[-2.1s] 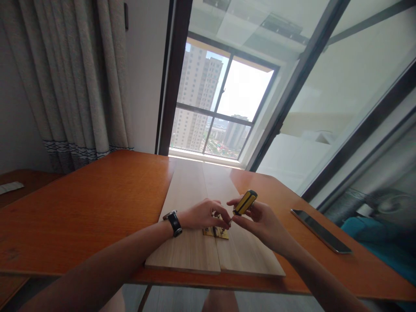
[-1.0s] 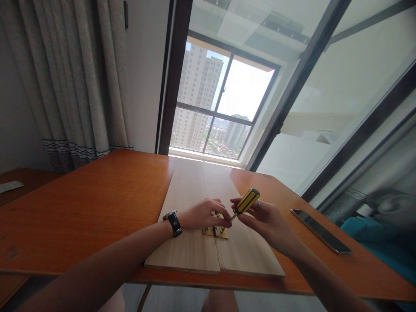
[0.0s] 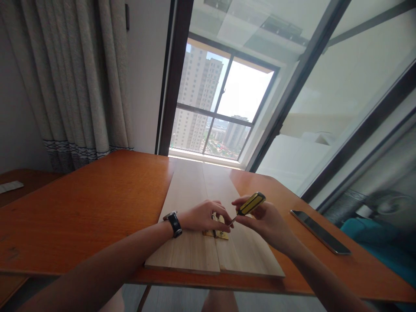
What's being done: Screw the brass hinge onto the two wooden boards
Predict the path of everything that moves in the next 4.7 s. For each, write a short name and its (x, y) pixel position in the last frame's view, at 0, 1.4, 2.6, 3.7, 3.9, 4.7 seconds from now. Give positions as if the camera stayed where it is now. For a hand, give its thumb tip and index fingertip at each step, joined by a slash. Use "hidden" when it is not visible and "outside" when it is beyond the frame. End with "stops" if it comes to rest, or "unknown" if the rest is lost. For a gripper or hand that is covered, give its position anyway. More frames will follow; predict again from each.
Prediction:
yellow and black screwdriver: (248, 207) (242, 204) (246, 205) (237, 202) (240, 204) (242, 208)

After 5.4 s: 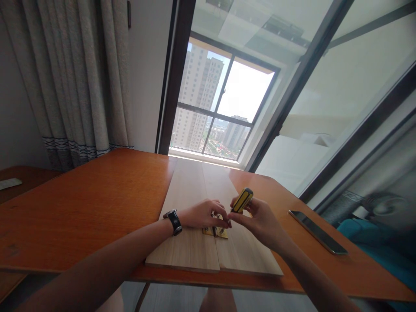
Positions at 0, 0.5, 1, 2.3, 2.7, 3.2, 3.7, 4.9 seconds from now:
right hand: (227, 215)/(230, 212) (235, 212)/(228, 197) (233, 215)/(232, 201) (227, 218)/(225, 208) (240, 211)/(230, 189) (229, 218)/(232, 204) (247, 203)/(234, 189) (237, 204)/(236, 199)

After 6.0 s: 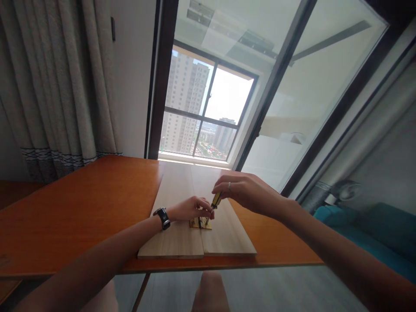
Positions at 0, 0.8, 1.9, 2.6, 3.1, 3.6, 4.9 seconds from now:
yellow and black screwdriver: (216, 201) (215, 203) (215, 199) (252, 213) (255, 215) stops
two wooden boards joined by brass hinge: (198, 212) (198, 212) (198, 212) (198, 212) (198, 212) (200, 209) (195, 202)
left hand: (215, 217)/(215, 222) (175, 195)/(177, 193) (212, 215)/(212, 206) (167, 207)/(163, 198) (167, 205)/(164, 194) (167, 203)/(156, 182) (176, 184)/(168, 171)
right hand: (218, 195)/(211, 195) (211, 190)/(208, 186) (214, 200)/(212, 194) (257, 223)/(250, 226) (232, 228)/(232, 216) (244, 227)/(242, 212) (172, 262)/(180, 216)

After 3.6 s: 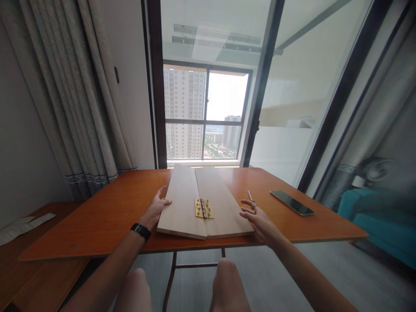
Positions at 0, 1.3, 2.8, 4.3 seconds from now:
two wooden boards joined by brass hinge: (202, 204) (194, 196) (193, 194) (207, 198)
left hand: (174, 202)/(165, 187) (179, 185)/(172, 176) (185, 181)/(183, 170) (201, 186)/(205, 179)
right hand: (240, 213)/(241, 202) (177, 238)/(180, 206) (182, 220)/(180, 193) (220, 199)/(221, 188)

